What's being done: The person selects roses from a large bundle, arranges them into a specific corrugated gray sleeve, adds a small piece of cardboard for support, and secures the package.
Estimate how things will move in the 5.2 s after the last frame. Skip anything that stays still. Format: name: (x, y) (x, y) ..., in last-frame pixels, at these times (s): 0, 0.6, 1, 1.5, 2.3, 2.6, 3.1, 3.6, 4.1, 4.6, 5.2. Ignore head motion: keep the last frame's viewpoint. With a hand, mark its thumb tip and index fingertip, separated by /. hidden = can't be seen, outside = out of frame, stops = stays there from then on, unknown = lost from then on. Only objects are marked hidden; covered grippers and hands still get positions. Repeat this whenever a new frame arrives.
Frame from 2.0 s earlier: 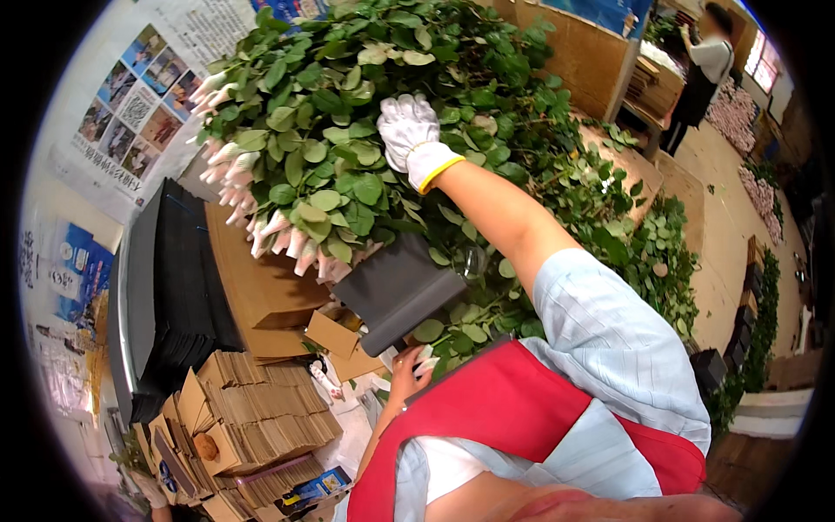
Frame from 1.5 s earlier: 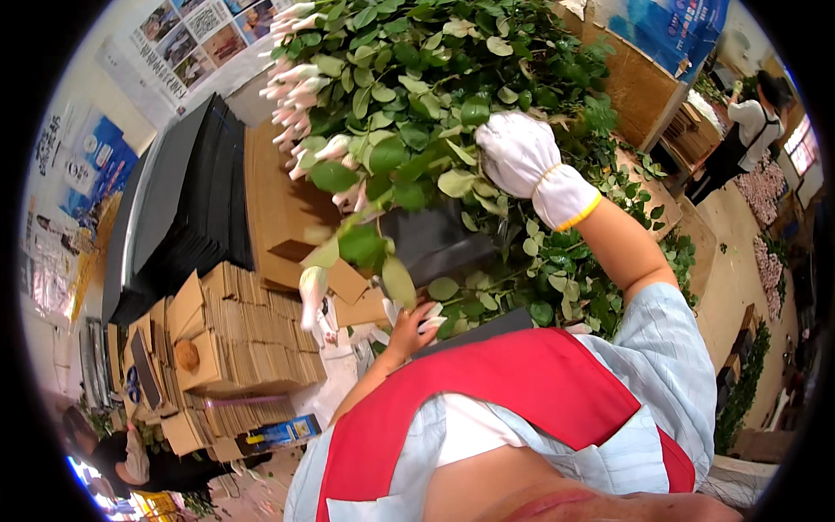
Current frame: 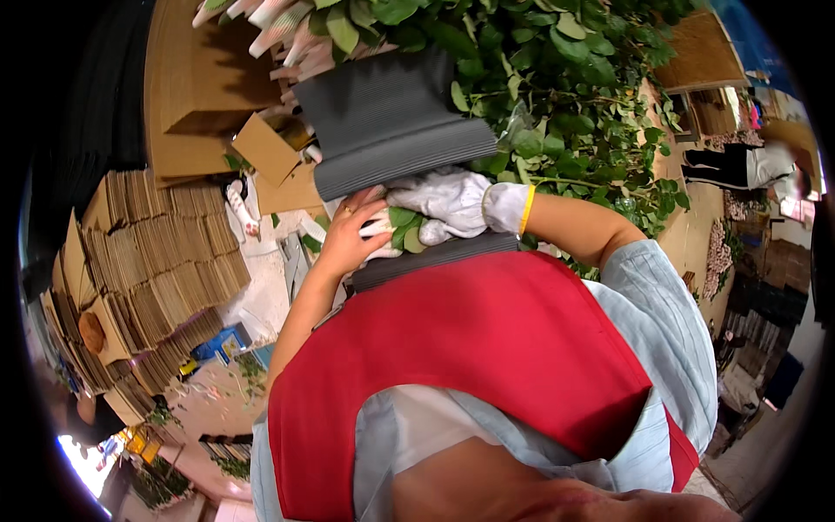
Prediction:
gray corrugated sleeve: (395, 137) (395, 137) (395, 137) (395, 137) (382, 148) (392, 140) stops
pink rose with leafy stem: (411, 228) (437, 218) (437, 218) hidden hidden hidden hidden hidden hidden hidden hidden
pink rose with leafy stem: hidden (583, 72) outside stops
pink rose with leafy stem: hidden hidden (479, 58) (663, 118) (457, 212) (457, 212) (429, 219) (420, 230) (413, 236) stops
bunch of white bud nets: hidden hidden hidden hidden hidden hidden (388, 208) (386, 211) (324, 204) hidden hidden
white bud net: hidden hidden hidden (514, 68) (390, 234) (385, 238) (383, 242) (381, 247) (381, 247) (381, 247) (369, 247)
white bud net: hidden (381, 34) outside stops
left hand: (383, 237)/(382, 203) (381, 227)/(383, 194) (382, 225)/(383, 195) (384, 225)/(382, 211) (394, 224)/(396, 187) (398, 227)/(393, 188) (397, 230)/(399, 197) (386, 217)/(379, 190) (306, 207)/(306, 205) (320, 249)/(317, 248) (350, 254)/(343, 245)
right hand: (430, 233)/(394, 196) (603, 83)/(597, 69) (536, 97)/(528, 88) (692, 189)/(682, 178) (407, 147)/(399, 119) (444, 251)/(424, 232) (429, 176)/(413, 161) (435, 219)/(405, 182) (436, 209)/(401, 183) (435, 206)/(397, 178) (433, 217)/(399, 184)

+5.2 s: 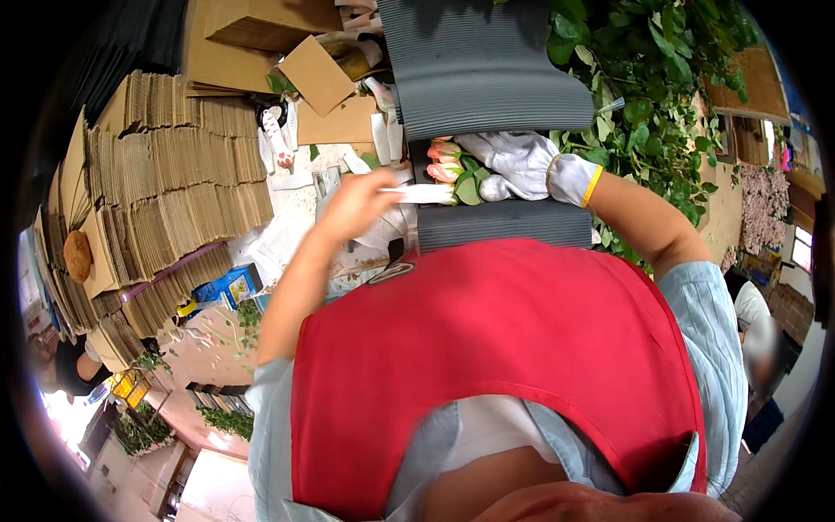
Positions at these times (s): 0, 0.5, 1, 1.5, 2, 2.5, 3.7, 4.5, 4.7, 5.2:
pink rose with leafy stem: hidden hidden hidden hidden outside (707, 38) (489, 159) (501, 159) stops
white bud net: (417, 194) (337, 209) (337, 209) (337, 209) (337, 209) (337, 209) (337, 209) hidden hidden hidden
white bud net: hidden hidden hidden hidden outside (560, 42) (453, 159) (331, 208) stops
left hand: (395, 199)/(386, 189) (441, 205)/(447, 165) (441, 199)/(449, 165) (441, 179)/(454, 153) (442, 163)/(443, 147) (432, 159)/(427, 136) (443, 157)/(451, 139) (343, 211)/(326, 214) (421, 191)/(422, 171) (446, 192)/(445, 156)
right hand: (491, 177)/(461, 134) (498, 160)/(484, 132) (473, 163)/(473, 156) (466, 142)/(465, 132) (516, 89)/(519, 68) (736, 61)/(738, 43) (510, 154)/(510, 139) (533, 235)/(532, 198) (534, 234)/(531, 199) (588, 53)/(582, 45)

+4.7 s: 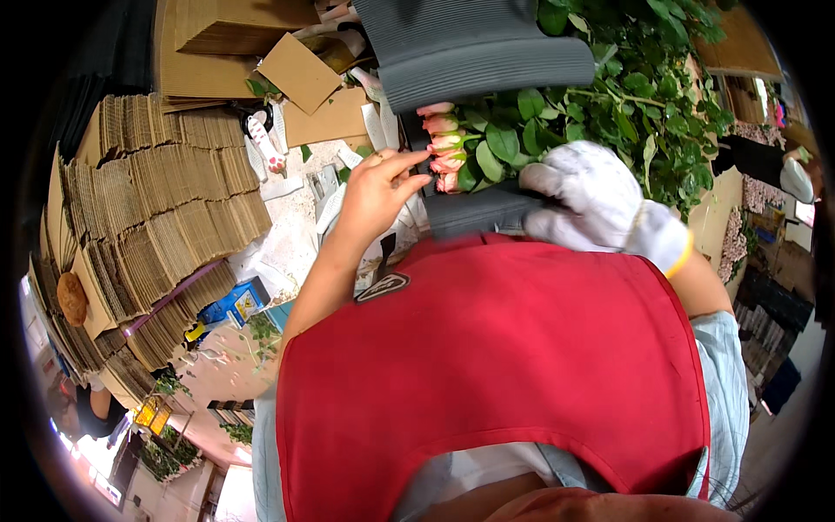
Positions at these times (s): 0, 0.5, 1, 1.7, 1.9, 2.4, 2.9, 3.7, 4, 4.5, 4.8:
gray corrugated sleeve: (476, 63) (481, 68) (532, 218) (489, 154) (479, 121) (491, 113) (508, 101) (475, 80) (457, 84) (437, 117) (420, 147)
small cardboard piece: (299, 73) (299, 73) (299, 73) (299, 73) (299, 73) (265, 61) (462, 138) (460, 146) (455, 117) stops
left hand: (424, 182)/(423, 162) (450, 180)/(443, 143) (433, 177)/(432, 141) (434, 205)/(442, 186) (449, 215)/(443, 184) (448, 208)/(451, 190) (434, 212)/(441, 192) (384, 208)/(395, 194) (201, 346)/(221, 334) (207, 328)/(209, 305) (206, 326)/(210, 302)
right hand: (551, 216)/(543, 178) (579, 20)/(571, 13) (546, 144)/(534, 125) (523, 194)/(482, 149) (507, 189)/(483, 162) (309, 25)/(291, 32) (476, 143)/(511, 155) (488, 141)/(467, 107) (481, 120)/(458, 83) (231, 393)/(192, 389) (190, 331)/(164, 331)

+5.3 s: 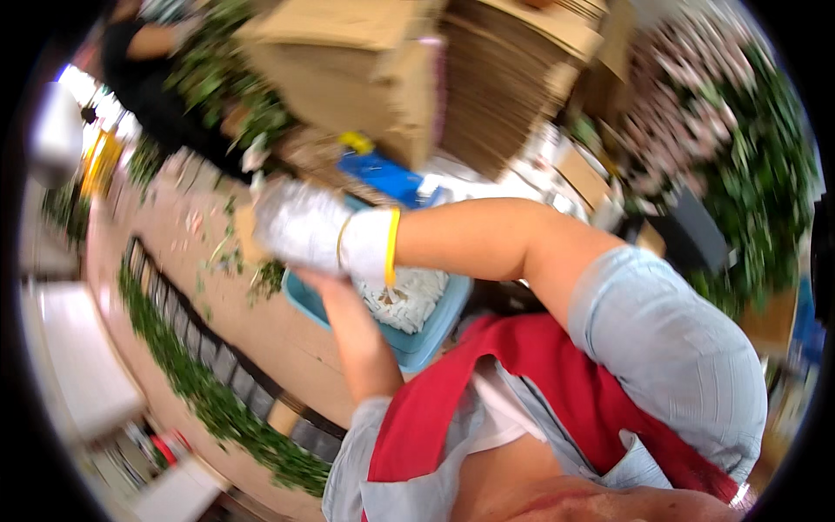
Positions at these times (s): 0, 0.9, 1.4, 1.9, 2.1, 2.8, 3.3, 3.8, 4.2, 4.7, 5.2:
gray corrugated sleeve: (678, 241) (686, 276) (676, 258) (703, 238) stops
small cardboard piece: (650, 240) (650, 240) (643, 256) (624, 259) (624, 259) (632, 252) (635, 242) stops
stack of small cardboard pieces: (254, 232) (598, 153) (619, 155) stops
pink rose with leafy stem: hidden hidden hidden hidden (763, 165) (765, 274) (672, 298) (672, 298) (672, 298) hidden hidden
pink rose with leafy stem: hidden hidden hidden hidden hidden hidden (796, 155) hidden (664, 301) (659, 293) (659, 293)
pink rose with leafy stem: hidden hidden hidden hidden hidden hidden hidden hidden hidden (778, 129) (708, 227)
left hand: (296, 232)/(314, 205) (555, 134)/(556, 138) (614, 275)/(632, 262) (587, 273)/(614, 264) (588, 269)/(608, 262) (601, 257)/(612, 256) (576, 247)/(577, 247) (586, 272)/(594, 268) (598, 270)/(607, 261) (586, 259)/(590, 258) (586, 274)/(596, 265)
right hand: (291, 227)/(289, 215) (673, 318)/(671, 283) (648, 312)/(654, 300) (708, 241)/(707, 241) (762, 190)/(762, 180) (758, 321)/(761, 315) (798, 209)/(798, 206) unknown

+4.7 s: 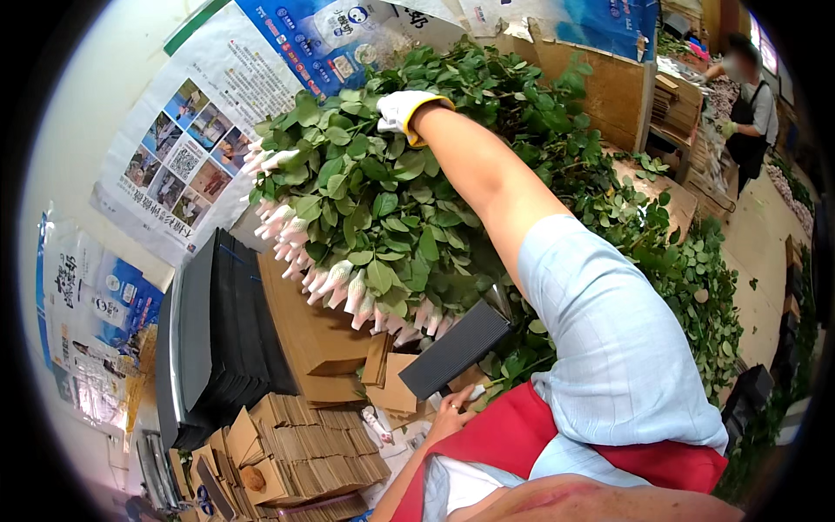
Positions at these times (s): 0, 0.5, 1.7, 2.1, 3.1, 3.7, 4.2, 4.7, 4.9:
pink rose with leafy stem: (359, 128) (474, 277) (521, 379) (521, 379) (521, 379) hidden hidden hidden hidden
pink rose with leafy stem: hidden hidden (369, 192) (403, 276) hidden hidden hidden hidden hidden
pink rose with leafy stem: hidden hidden hidden hidden (349, 187) (487, 346) (505, 379) stops
left hand: (475, 425)/(478, 418) (488, 428)/(485, 414) (478, 426)/(474, 405) (479, 426)/(471, 401) (484, 429)/(474, 404) (485, 423)/(476, 398) (482, 420)/(479, 406) (479, 418)/(469, 395) (482, 414)/(473, 389)
right hand: (380, 117)/(381, 111) (453, 195)/(443, 180) (401, 186)/(391, 169) (443, 244)/(427, 229) (373, 155)/(371, 147) (537, 322)/(534, 322) (440, 204)/(442, 200) (379, 77)/(384, 75) (380, 112)/(374, 111)

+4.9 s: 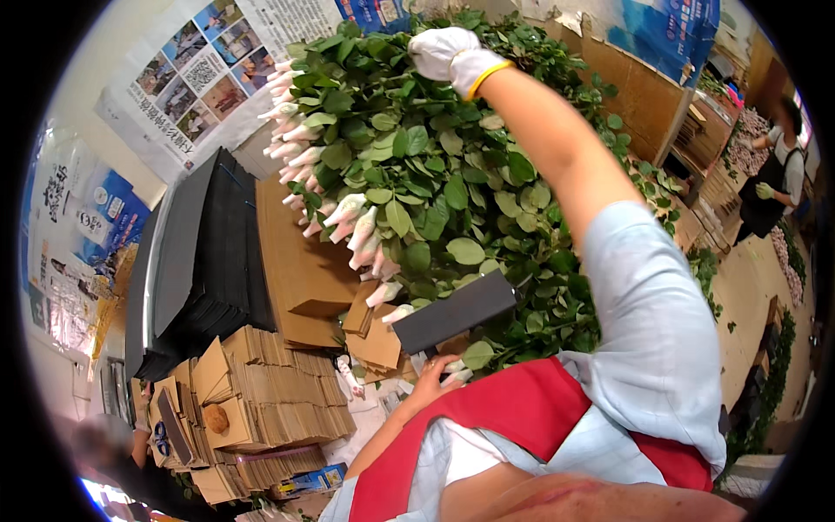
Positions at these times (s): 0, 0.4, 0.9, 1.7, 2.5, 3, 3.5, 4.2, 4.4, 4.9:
pink rose with leafy stem: (391, 63) (357, 34) (427, 170) (477, 162) (474, 352) (455, 355) (451, 358) (451, 358) (451, 358) (465, 355)
bunch of white bud nets: hidden hidden hidden hidden (456, 364) (458, 364) (428, 375) hidden hidden hidden
white bud net: hidden hidden hidden hidden (448, 395) (448, 395) (448, 395) (448, 393) (391, 405) hidden
left hand: (461, 382)/(457, 354) (464, 387)/(454, 358) (461, 380)/(457, 349) (461, 380)/(456, 356) (463, 383)/(460, 359) (440, 349)/(441, 350) (381, 375)/(389, 376) (441, 400)/(444, 393) (404, 411)/(403, 396) (472, 398)/(473, 383)
right hand: (433, 52)/(426, 50) (431, 4)/outside (481, 157)/(472, 139) (608, 156)/(598, 139) (511, 363)/(486, 347) (499, 378)/(472, 352) (493, 371)/(462, 356) (505, 365)/(474, 347) (504, 368)/(474, 346) (482, 362)/(489, 352)

